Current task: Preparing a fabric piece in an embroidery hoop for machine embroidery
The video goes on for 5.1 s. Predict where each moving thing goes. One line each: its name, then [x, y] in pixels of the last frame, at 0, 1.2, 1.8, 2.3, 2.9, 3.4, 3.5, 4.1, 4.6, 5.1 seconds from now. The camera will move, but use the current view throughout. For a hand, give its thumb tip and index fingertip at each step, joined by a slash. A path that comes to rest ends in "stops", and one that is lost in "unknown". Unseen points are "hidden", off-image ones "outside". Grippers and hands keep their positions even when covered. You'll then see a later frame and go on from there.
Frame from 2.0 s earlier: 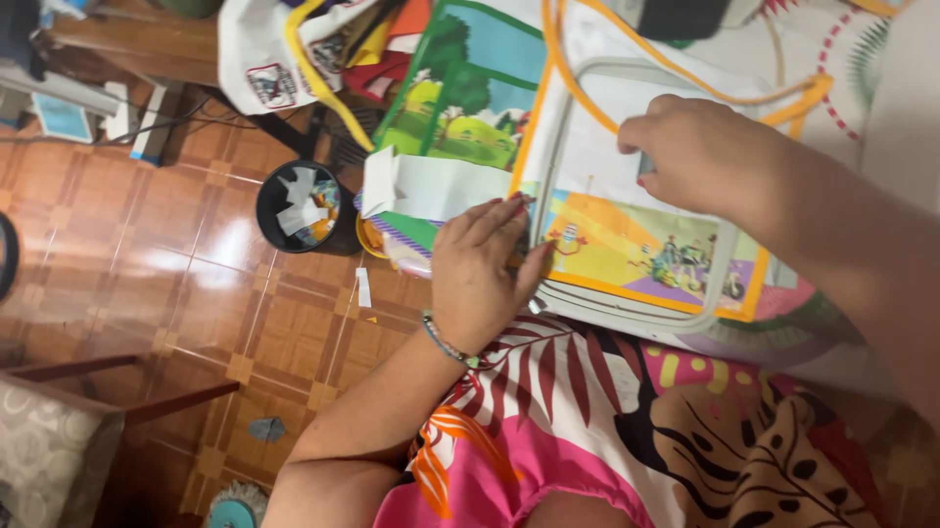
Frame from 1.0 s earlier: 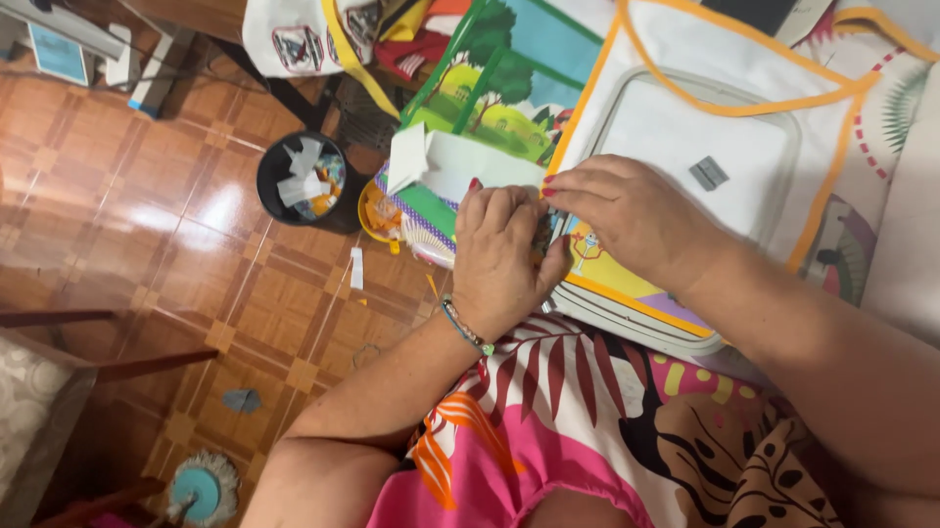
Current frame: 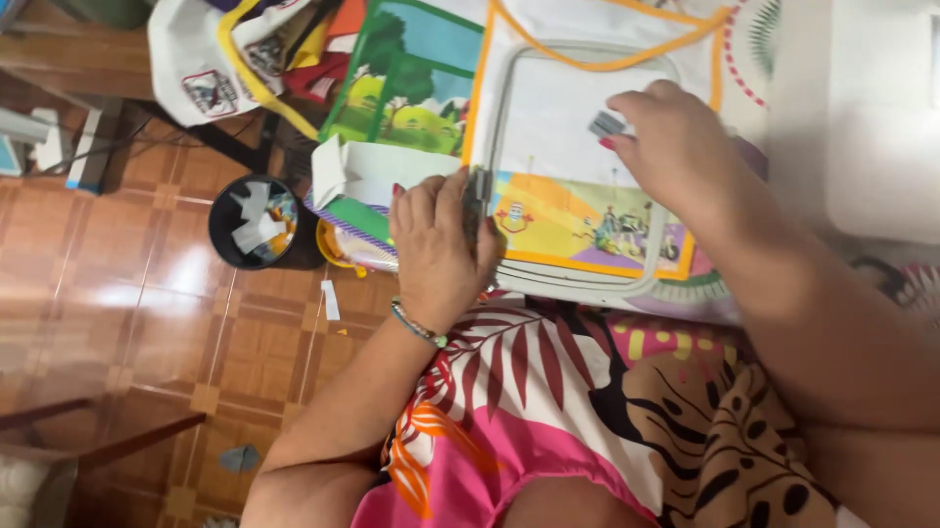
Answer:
embroidery hoop with orange-trimmed cartoon bib: [583, 173] [557, 171] [564, 178] [558, 178] [558, 171] [565, 178] [565, 182] [572, 171] [567, 176] [571, 191]
small grey hoop clip: [607, 126] [668, 205] [663, 204] [694, 250] [694, 225] hidden hidden hidden hidden hidden
left hand: [490, 227]/[468, 174] [634, 198]/[660, 194] [641, 184]/[666, 188] [636, 169]/[665, 176] [634, 152]/[683, 166] [643, 209]/[664, 214] [642, 212]/[666, 214] [651, 133]/[672, 123] [516, 53]/[499, 35] [498, 93]/[477, 60]
right hand: [612, 144]/[613, 107] [672, 224]/[677, 194] [670, 203]/[673, 190] [701, 216]/[678, 213] [646, 230]/[669, 219] [655, 239]/[666, 224] [650, 233]/[668, 222] [644, 229]/[681, 246] [643, 233]/[686, 229] [658, 225]/[687, 221]

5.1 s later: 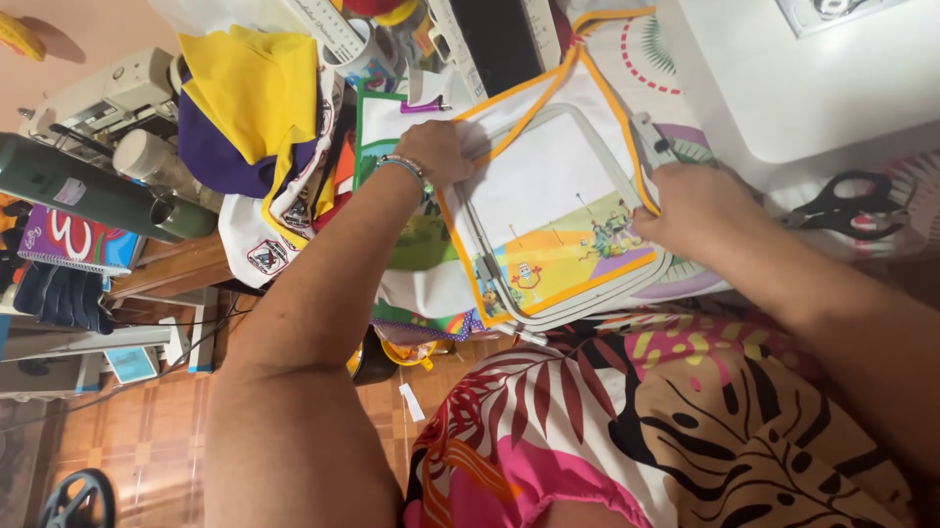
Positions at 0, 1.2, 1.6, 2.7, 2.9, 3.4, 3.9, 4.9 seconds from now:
embroidery hoop with orange-trimmed cartoon bib: [555, 217] [544, 224] [538, 215] [536, 227] [535, 233] [541, 231] [539, 231] [548, 230]
left hand: [468, 168]/[447, 152] [603, 163]/[603, 160] [595, 145]/[591, 152] [595, 160]/[588, 164] [581, 168]/[588, 159] [583, 168]/[590, 166] [586, 161]/[596, 166] [586, 165]/[598, 150]
right hand: [635, 214]/[664, 202] [621, 176]/[618, 172] [619, 172]/[622, 169] [623, 174]/[617, 168] [633, 193]/[626, 181] [615, 171]/[607, 141] [615, 149]/[603, 142] [617, 170]/[604, 149]

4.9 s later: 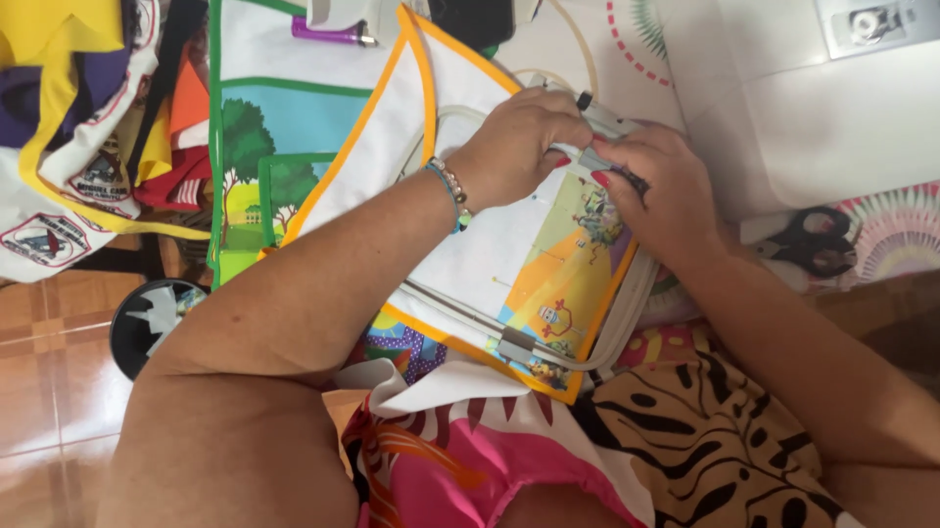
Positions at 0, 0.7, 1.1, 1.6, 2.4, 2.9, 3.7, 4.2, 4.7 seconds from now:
embroidery hoop with orange-trimmed cartoon bib: [517, 238] [514, 243] [513, 235] [502, 244] [493, 237] [503, 244] [505, 235] [502, 229] [518, 236]
small grey hoop clip: [590, 160] [596, 192] stops
left hand: [566, 158]/[590, 145] [534, 243]/[544, 246] [532, 415]/[545, 335] [513, 383]/[524, 357] [502, 389]/[505, 354] [504, 395]/[507, 357] [388, 214]/[354, 190] [381, 214]/[323, 175] [366, 215]/[358, 196]
right hand: [611, 175]/[597, 145] [699, 153]/[663, 115] [675, 261]/[620, 249] [697, 228]/[668, 194] [610, 318]/[580, 262] [615, 356]/[571, 308] [481, 149]/[457, 103] [463, 120]/[468, 84] [463, 96]/[469, 61]

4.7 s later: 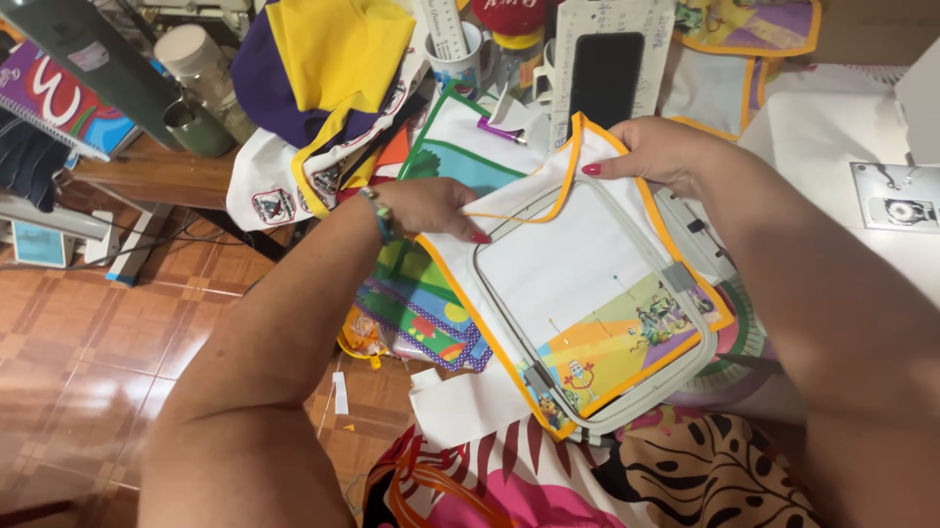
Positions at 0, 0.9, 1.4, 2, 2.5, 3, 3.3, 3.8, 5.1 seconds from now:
embroidery hoop with orange-trimmed cartoon bib: [587, 296] [561, 271] [563, 278] [562, 292] [569, 310] [571, 312] [585, 302] [770, 307] [807, 274]
left hand: [487, 236]/[485, 225] [489, 207]/[485, 199] [494, 429]/[496, 433] [525, 436]/[525, 417] [511, 399]/[513, 423] [518, 398]/[514, 432] [529, 415]/[527, 426] [670, 373]/[650, 359] [702, 325]/[682, 317]
right hand: [577, 179]/[588, 163] [593, 186]/[624, 179] [688, 344]/[693, 336] [646, 413]/[636, 382] [656, 409]/[676, 457] [649, 397]/[663, 450] [682, 407]/[668, 424] [863, 424]/[850, 476] outside/[932, 174]

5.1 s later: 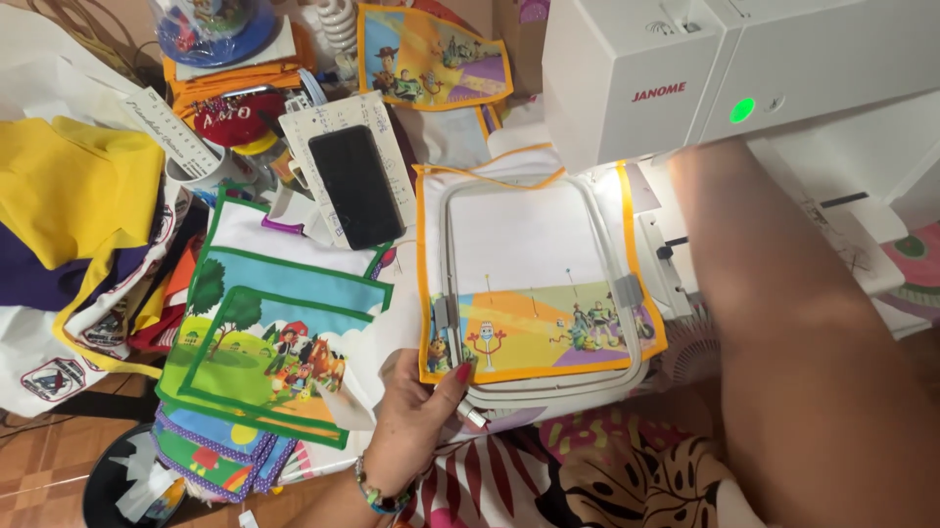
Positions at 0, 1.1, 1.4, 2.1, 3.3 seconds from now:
embroidery hoop with orange-trimmed cartoon bib: [539, 286] [586, 188] [592, 191] [603, 204] [604, 212]
left hand: [463, 367]/[455, 362] [542, 261]/[518, 270] [534, 271]/[511, 272] [544, 293]/[521, 285] [489, 410]/[476, 381]
right hand: [650, 189]/[614, 169] [720, 210]/[695, 150] [715, 202]/[713, 153] [734, 211]/[717, 159] [608, 389]/[602, 357]

